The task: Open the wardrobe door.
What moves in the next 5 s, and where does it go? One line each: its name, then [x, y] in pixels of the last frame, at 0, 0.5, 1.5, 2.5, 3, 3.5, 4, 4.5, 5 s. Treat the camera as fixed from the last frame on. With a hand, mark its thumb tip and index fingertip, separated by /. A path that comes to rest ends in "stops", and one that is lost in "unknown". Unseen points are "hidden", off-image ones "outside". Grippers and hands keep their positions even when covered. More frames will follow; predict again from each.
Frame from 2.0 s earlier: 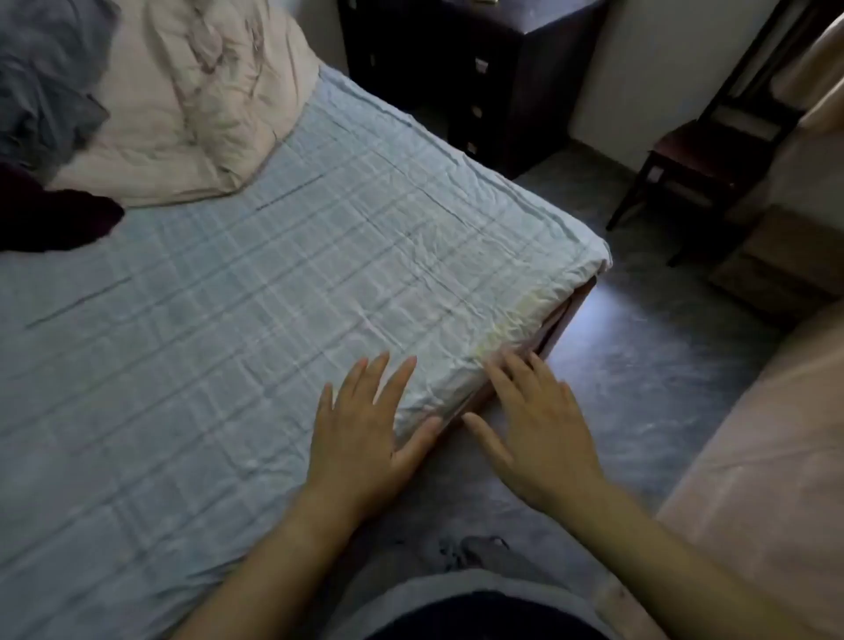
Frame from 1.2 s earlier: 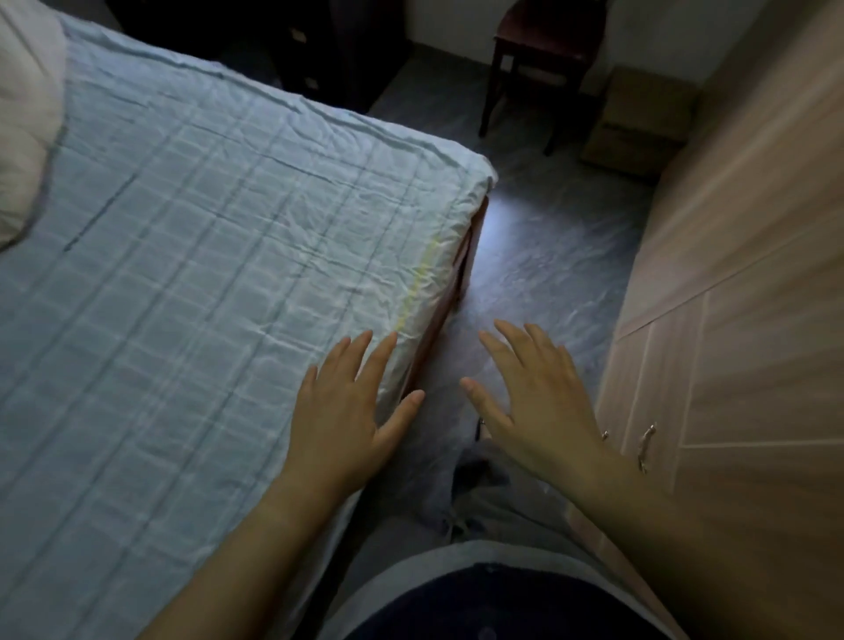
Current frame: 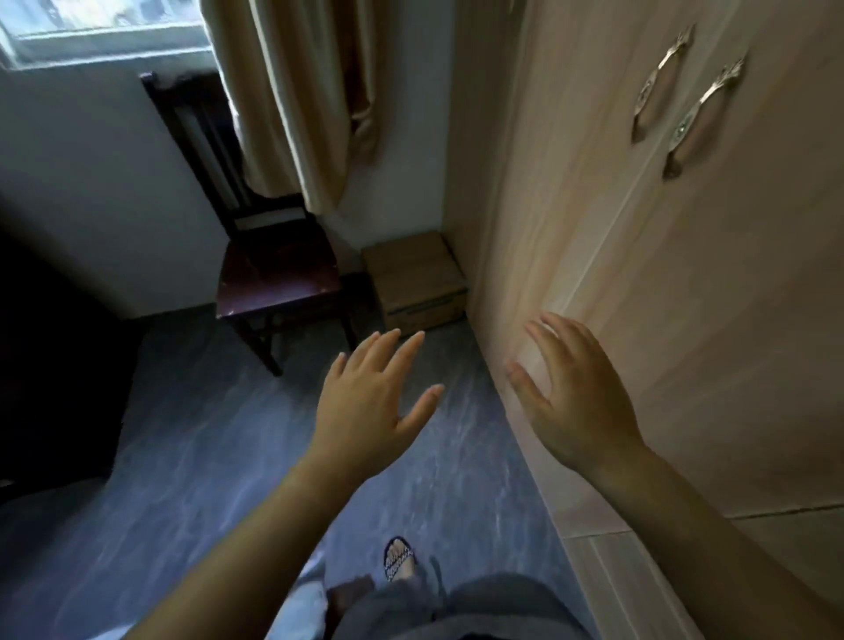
wooden wardrobe door, right-hinged: [719, 277] [719, 277] outside outside hidden hidden outside outside hidden
wooden wardrobe door, left-hinged: [574, 172] [574, 172] [574, 172] [574, 172] [574, 172] [574, 172] [574, 172] outside outside
left hand: [441, 385]/[420, 334] [578, 142]/[591, 97] [614, 88]/[670, 43] [534, 342]/[652, 350] outside [606, 627]/outside [564, 206]/[635, 185] [641, 92]/[666, 54] [629, 93]/[643, 69]
right hand: [510, 359]/[525, 321] [637, 143]/[710, 106] [629, 147]/[675, 91] [454, 406]/[455, 423] unknown

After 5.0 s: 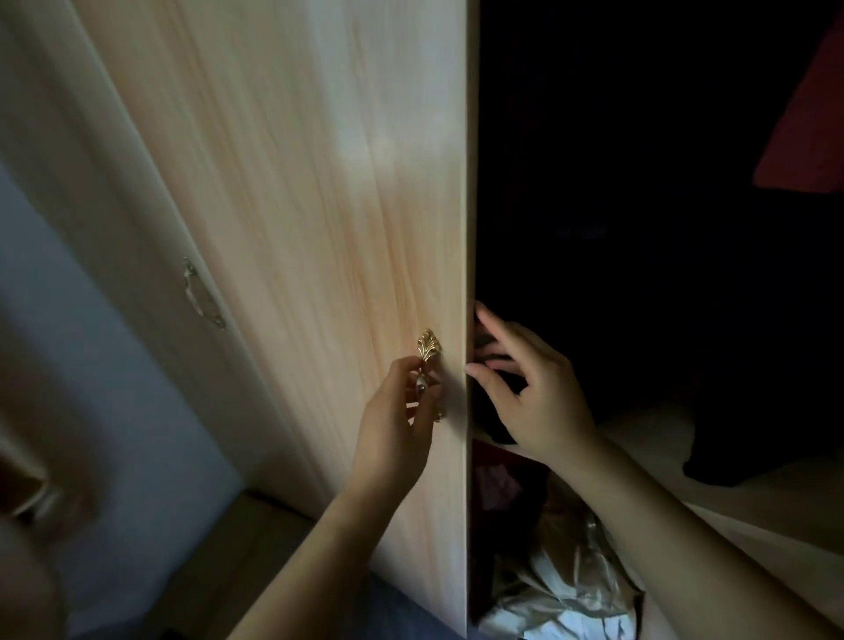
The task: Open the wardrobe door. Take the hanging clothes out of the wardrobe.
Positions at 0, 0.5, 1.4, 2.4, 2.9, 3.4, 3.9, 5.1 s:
wooden wardrobe door, left-hinged: [343, 264] [187, 309] outside outside stops
purple-trimmed tweed jacket on hanger: hidden [309, 87] [309, 87] [309, 87] [309, 87] [309, 87] outside outside
left hand: [435, 388]/[437, 368] [236, 533]/[244, 500] outside outside [79, 184]/[81, 116] outside outside outside
right hand: [468, 367]/[481, 299] [216, 494]/[241, 401] outside outside/[67, 463] [106, 73]/outside outside unknown

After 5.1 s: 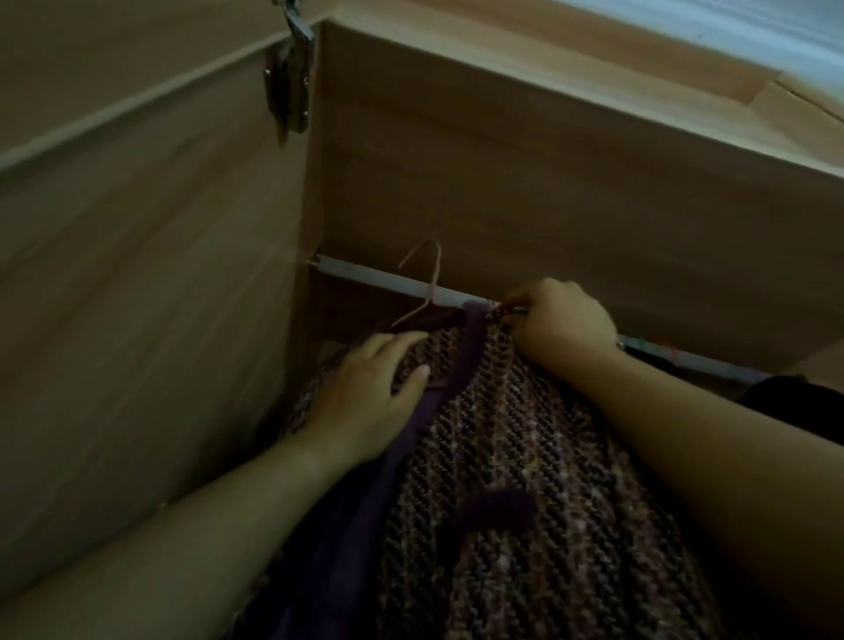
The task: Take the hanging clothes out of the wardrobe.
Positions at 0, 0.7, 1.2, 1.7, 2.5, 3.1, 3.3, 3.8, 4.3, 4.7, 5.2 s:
purple-trimmed tweed jacket on hanger: [475, 501] outside hidden hidden hidden hidden hidden hidden hidden hidden hidden
left hand: [427, 359]/[429, 325] [441, 541]/[436, 557] unknown
right hand: [513, 309]/[497, 311] outside/[671, 625] unknown

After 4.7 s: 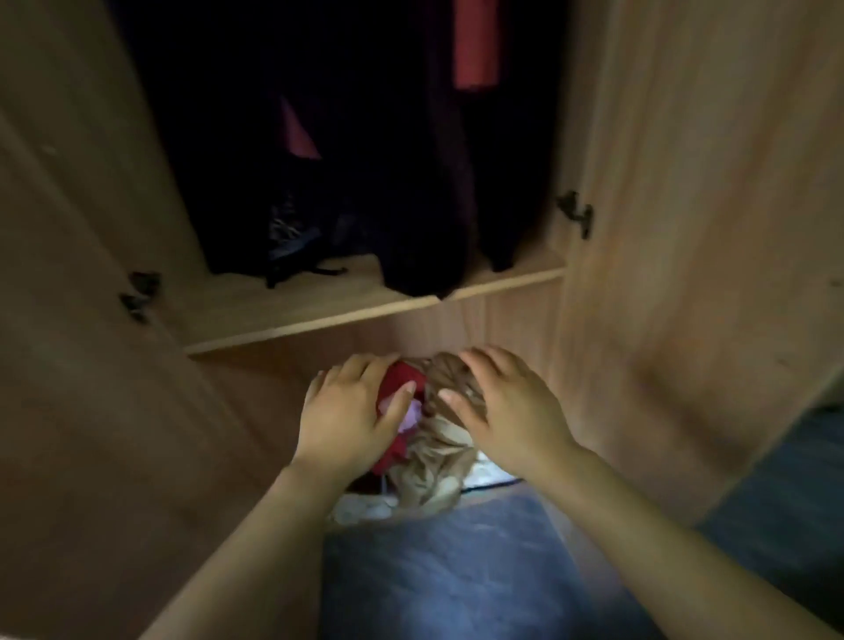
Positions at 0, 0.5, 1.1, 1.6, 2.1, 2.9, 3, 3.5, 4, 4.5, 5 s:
black trousers on orange hanger: [237, 145] [237, 145] [237, 145] outside outside outside outside [291, 115] [350, 264] [406, 380] outside
left hand: [409, 386]/[395, 362] [167, 16]/[164, 8] outside outside outside outside outside outside/[181, 3] [230, 170]/[234, 177] [254, 289]/[258, 281] outside
right hand: [443, 389]/[464, 365] outside outside outside outside outside outside outside [354, 158]/[349, 140] [427, 319]/[430, 296] outside

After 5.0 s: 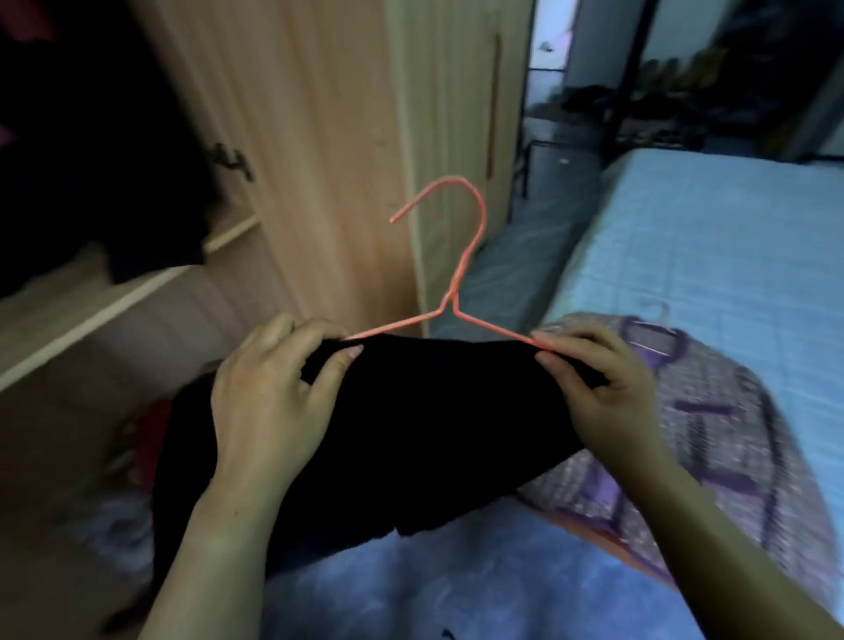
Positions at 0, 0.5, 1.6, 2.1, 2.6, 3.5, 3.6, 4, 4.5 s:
black trousers on orange hanger: [409, 435] [679, 474] [625, 445] [587, 411] stops
left hand: [350, 345]/[344, 341] [709, 336]/[702, 335] [661, 286]/[635, 290] [603, 337]/[570, 342] [353, 374]/[328, 374] outside outside unknown
right hand: [542, 349]/[534, 329] outside [724, 328]/[731, 320] [637, 336]/[628, 330] [380, 358]/[384, 360] outside outside unknown

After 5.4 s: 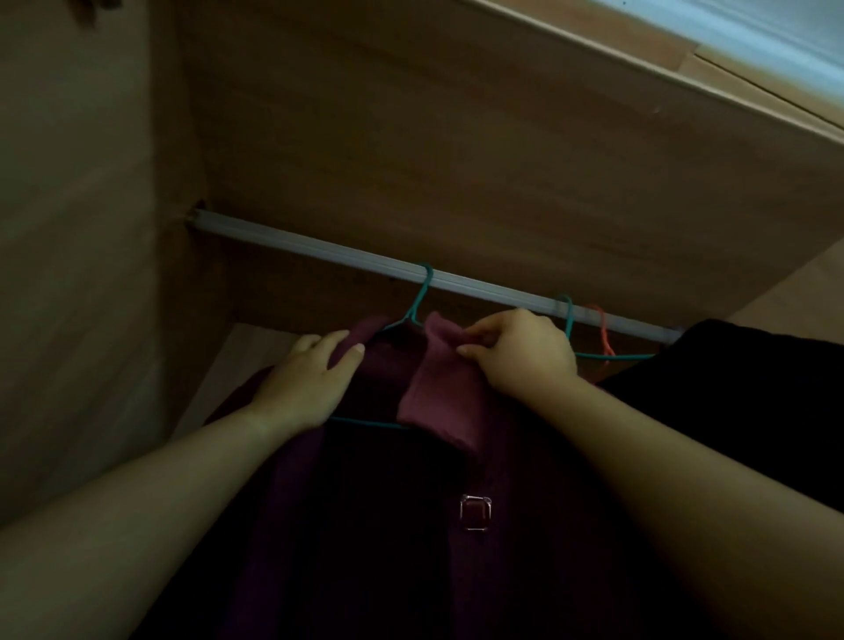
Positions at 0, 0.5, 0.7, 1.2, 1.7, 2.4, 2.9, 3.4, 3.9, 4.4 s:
magenta coat on teal hanger: [422, 495] [416, 476] [424, 476] outside hidden hidden hidden hidden hidden hidden
left hand: [360, 339]/[349, 326] [362, 339]/[363, 319] [361, 321]/[367, 304] [340, 579]/[341, 531] unknown
right hand: [458, 343]/[461, 328] [478, 301]/[472, 290] [488, 292]/[481, 278] [482, 588]/[471, 552] unknown

